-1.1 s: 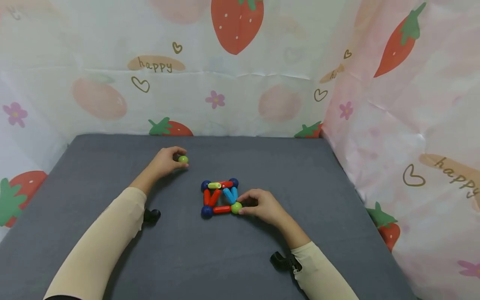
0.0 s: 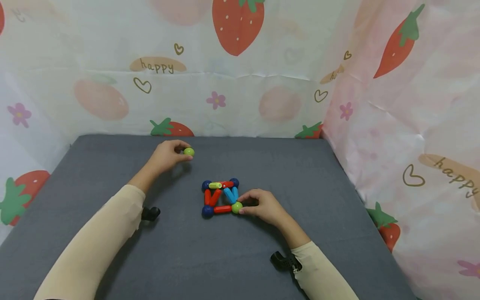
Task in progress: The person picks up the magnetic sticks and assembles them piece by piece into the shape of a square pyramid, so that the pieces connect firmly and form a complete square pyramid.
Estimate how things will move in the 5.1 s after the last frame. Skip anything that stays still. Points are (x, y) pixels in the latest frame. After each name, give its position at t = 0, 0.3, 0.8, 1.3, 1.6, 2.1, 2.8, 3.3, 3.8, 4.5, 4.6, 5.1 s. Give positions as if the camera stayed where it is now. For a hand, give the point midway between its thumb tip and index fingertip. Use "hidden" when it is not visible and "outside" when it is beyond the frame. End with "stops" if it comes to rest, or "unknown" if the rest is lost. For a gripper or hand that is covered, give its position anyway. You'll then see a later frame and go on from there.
green magnetic ball: (189, 152) (198, 155) (212, 165) (219, 178) (222, 182) stops
left hand: (193, 153) (201, 156) (214, 166) (221, 178) (223, 182) (224, 183) (224, 184) (223, 183) (222, 183) (217, 182) (215, 183) (208, 199)

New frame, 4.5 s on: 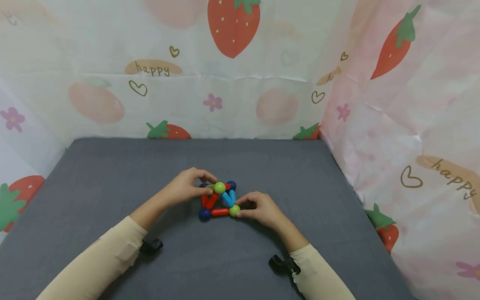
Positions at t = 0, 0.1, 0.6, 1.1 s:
left hand: (214, 185) (212, 186) (205, 202) (203, 207)

